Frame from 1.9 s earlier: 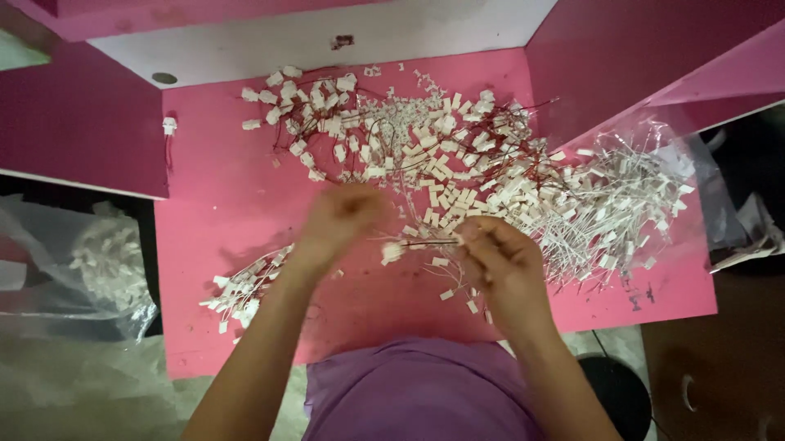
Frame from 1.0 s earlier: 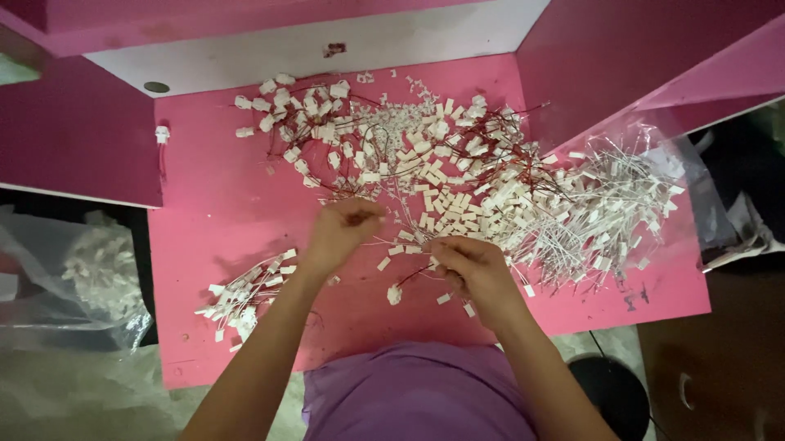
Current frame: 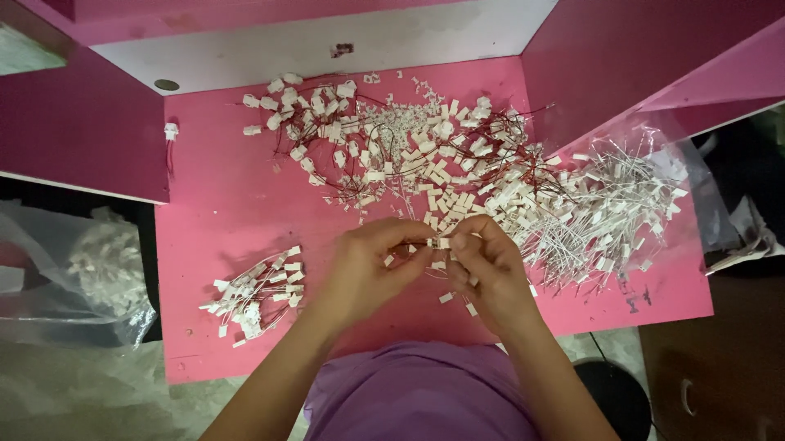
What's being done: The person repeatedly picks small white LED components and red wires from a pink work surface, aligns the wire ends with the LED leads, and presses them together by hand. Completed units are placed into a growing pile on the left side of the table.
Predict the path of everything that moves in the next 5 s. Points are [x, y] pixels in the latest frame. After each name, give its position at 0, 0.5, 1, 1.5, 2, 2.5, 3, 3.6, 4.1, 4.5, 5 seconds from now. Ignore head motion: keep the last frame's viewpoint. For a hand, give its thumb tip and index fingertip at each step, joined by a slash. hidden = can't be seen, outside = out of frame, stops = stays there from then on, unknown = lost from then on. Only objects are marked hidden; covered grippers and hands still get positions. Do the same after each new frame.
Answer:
red wire with white socket: [420, 246] [416, 247] [419, 248] [425, 261] [456, 274] [460, 280] [463, 271] [438, 313] [438, 333] [472, 284] [470, 282]
white wire with small plug: hidden hidden hidden hidden hidden hidden [435, 267] [448, 272] [440, 264] [478, 247] [474, 250]
left hand: [425, 253]/[431, 233] [430, 254]/[433, 237] [429, 253]/[433, 231] [417, 262]/[419, 251] [398, 203]/[396, 207] [404, 247]/[409, 228] [440, 298]/[441, 286] [439, 282]/[443, 279] [442, 225]/[450, 224] [469, 267]/[466, 269] [460, 261]/[464, 259]
right hand: [459, 238]/[458, 242] [461, 238]/[457, 240] [461, 238]/[455, 238] [444, 255]/[436, 255] [491, 242]/[484, 255] [493, 235]/[487, 256] [505, 232]/[495, 251] [455, 277]/[447, 279] [439, 301]/[433, 297] [501, 246]/[493, 239] [498, 242]/[496, 240]

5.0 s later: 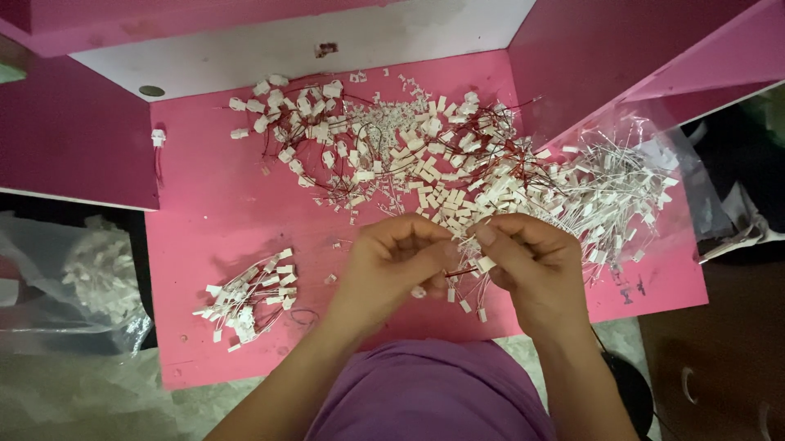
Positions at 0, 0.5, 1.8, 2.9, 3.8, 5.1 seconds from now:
red wire with white socket: [459, 273] [467, 252] [449, 258] [458, 252] [447, 250] [418, 261]
white wire with small plug: [461, 241] [422, 247] [420, 248] [419, 260] [422, 258] [411, 260]
left hand: [448, 252]/[452, 250] [448, 262]/[441, 260] [440, 264]/[434, 261] [437, 264]/[427, 262] [440, 254]/[435, 248] [413, 239]/[413, 223]
right hand: [485, 232]/[483, 230] [512, 220]/[494, 233] [478, 231]/[457, 249] [501, 226]/[474, 242] [470, 228]/[453, 243] [430, 241]/[425, 262]

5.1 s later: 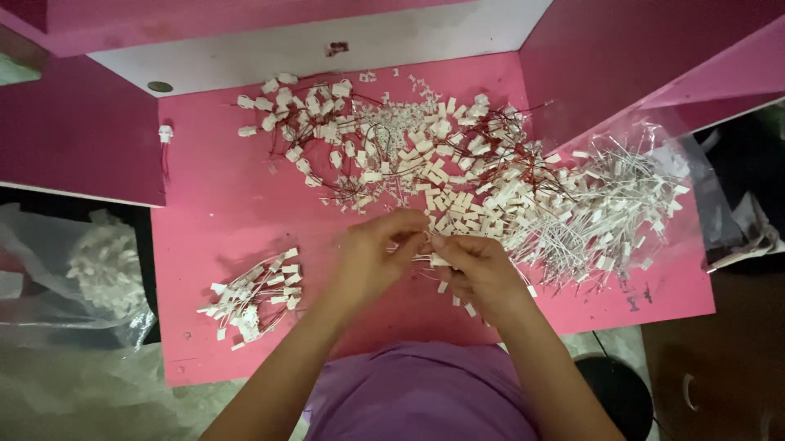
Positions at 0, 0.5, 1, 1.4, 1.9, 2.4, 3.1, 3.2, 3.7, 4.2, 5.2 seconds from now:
red wire with white socket: [426, 258] [434, 262] [436, 261] [434, 262] [417, 258] [423, 255] [299, 255] [271, 266] hidden hidden hidden
red wire with white socket: [166, 146] [166, 146] [166, 146] [166, 146] [166, 146] [166, 146] [166, 146] [166, 146] [139, 135] [291, 166] [331, 340]
white wire with small plug: [418, 257] [422, 269] [425, 271] [423, 269] [408, 258] [415, 258] [295, 257] [269, 269] hidden hidden hidden
white plastic connector housing: hidden hidden hidden hidden hidden [499, 253] [477, 257] [474, 258] [484, 256] hidden hidden
left hand: [421, 237]/[421, 220] [432, 248]/[443, 232] [435, 250]/[441, 238] [430, 253]/[442, 238] [436, 266]/[437, 249] [438, 261]/[432, 248] [309, 259]/[306, 250] [275, 268]/[269, 263] [165, 151]/[139, 155] [301, 188]/[310, 194] [358, 294]/[365, 291]
right hand: [438, 239]/[432, 260] [447, 247]/[433, 257] [447, 240]/[436, 253] [445, 243]/[433, 252] [457, 236]/[451, 243] [462, 236]/[458, 239] [452, 233]/[442, 238] [468, 226]/[458, 220] [480, 230]/[468, 226] [398, 235]/[390, 238] [406, 279]/[391, 279]

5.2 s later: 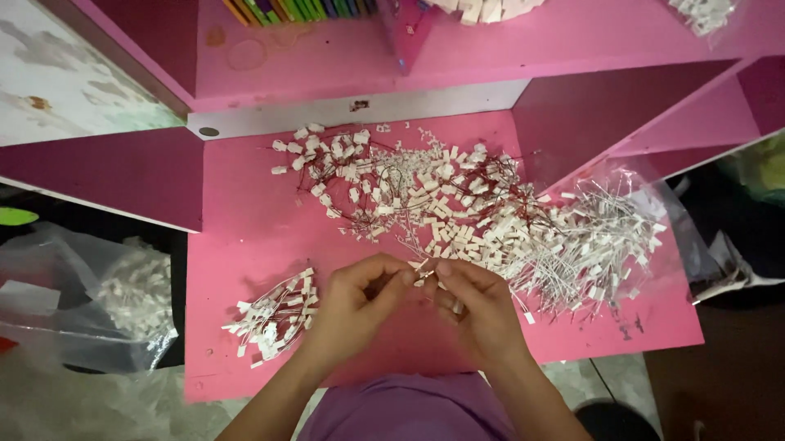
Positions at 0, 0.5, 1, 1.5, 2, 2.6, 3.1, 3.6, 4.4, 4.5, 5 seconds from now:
red wire with white socket: [417, 276] [397, 312] [392, 314] [395, 321] [393, 305] [377, 345] [405, 326] [404, 329] [408, 314] stops
white plastic connector housing: hidden hidden [457, 308] [458, 311] [435, 294] [427, 309] [435, 312] [439, 316] [430, 303] stops
left hand: [406, 281]/[411, 279] [397, 298]/[405, 302] [396, 299]/[407, 303] [402, 312]/[410, 318] [396, 306]/[400, 313] [408, 310]/[413, 324] [402, 324]/[403, 333] [400, 327]/[398, 340] [408, 313]/[404, 323] [415, 310]/[415, 316] [415, 312]/[413, 321]
right hand: [447, 269]/[432, 271] [435, 293]/[427, 285] [432, 294]/[424, 293] [434, 297]/[424, 301] [444, 289]/[421, 270] [428, 323]/[422, 306] [452, 313]/[427, 302] [453, 313]/[442, 314] [433, 307]/[421, 299] stops

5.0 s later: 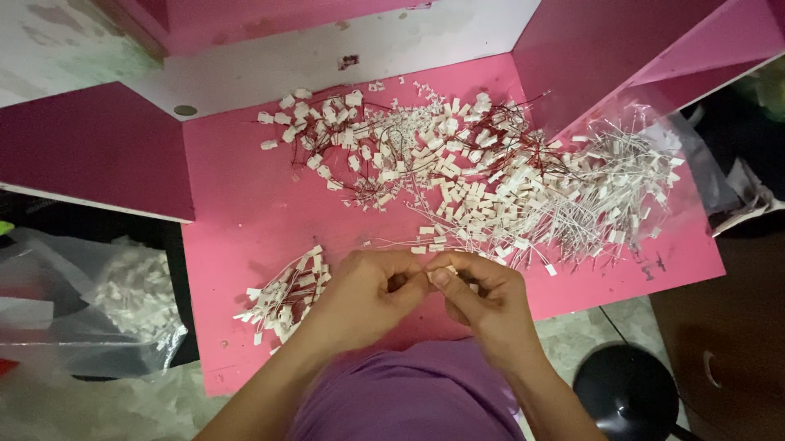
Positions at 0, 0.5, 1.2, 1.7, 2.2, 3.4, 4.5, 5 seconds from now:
red wire with white socket: [428, 278] [426, 285] [415, 272] [414, 288] [440, 265] [443, 305] [435, 331] [464, 320]
white wire with small plug: hidden hidden hidden hidden hidden [398, 249] [435, 257] [452, 265]
white plastic connector housing: [442, 272] [458, 270] [439, 263] [446, 268] [450, 261] [452, 285] [443, 303] [483, 290]
left hand: [428, 282]/[427, 291] [380, 214]/[376, 212] [429, 247]/[431, 238] [436, 263]/[438, 247] [445, 272]/[448, 253] [388, 253]/[385, 254] [434, 227]/[449, 228] [445, 273]/[460, 275]
right hand: [443, 275]/[429, 268] [465, 262]/[457, 262] [445, 248]/[445, 261] [454, 257]/[445, 260] [468, 251]/[463, 254] [446, 263]/[441, 264] [437, 276]/[425, 284] [479, 251]/[466, 252]

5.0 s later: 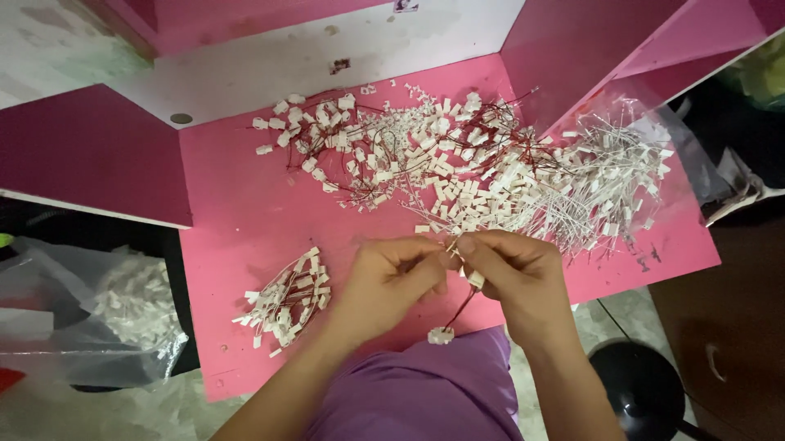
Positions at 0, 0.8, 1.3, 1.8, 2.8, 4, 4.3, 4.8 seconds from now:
red wire with white socket: [457, 311] [459, 315] [453, 312] [452, 312] [449, 272] [441, 273] [440, 264] [422, 274]
white wire with small plug: [444, 257] [404, 297] [405, 300] [403, 302] [443, 264] [434, 259] [435, 255] [414, 274]
white plastic connector housing: [476, 281] [474, 283] [469, 280] [468, 282] [464, 263] [444, 271] stops
left hand: [437, 266]/[453, 267] [428, 278]/[444, 283] [436, 266]/[448, 275] [438, 269]/[446, 278] [432, 289]/[425, 299] [434, 285]/[430, 294] [437, 278]/[432, 284] [424, 262]/[426, 274]
right hand: [470, 242]/[458, 244] [468, 249]/[457, 252] [467, 243]/[456, 247] [466, 246]/[454, 253] [475, 237]/[457, 247] [446, 251]/[441, 244] [446, 247]/[442, 247] [445, 246]/[439, 253]

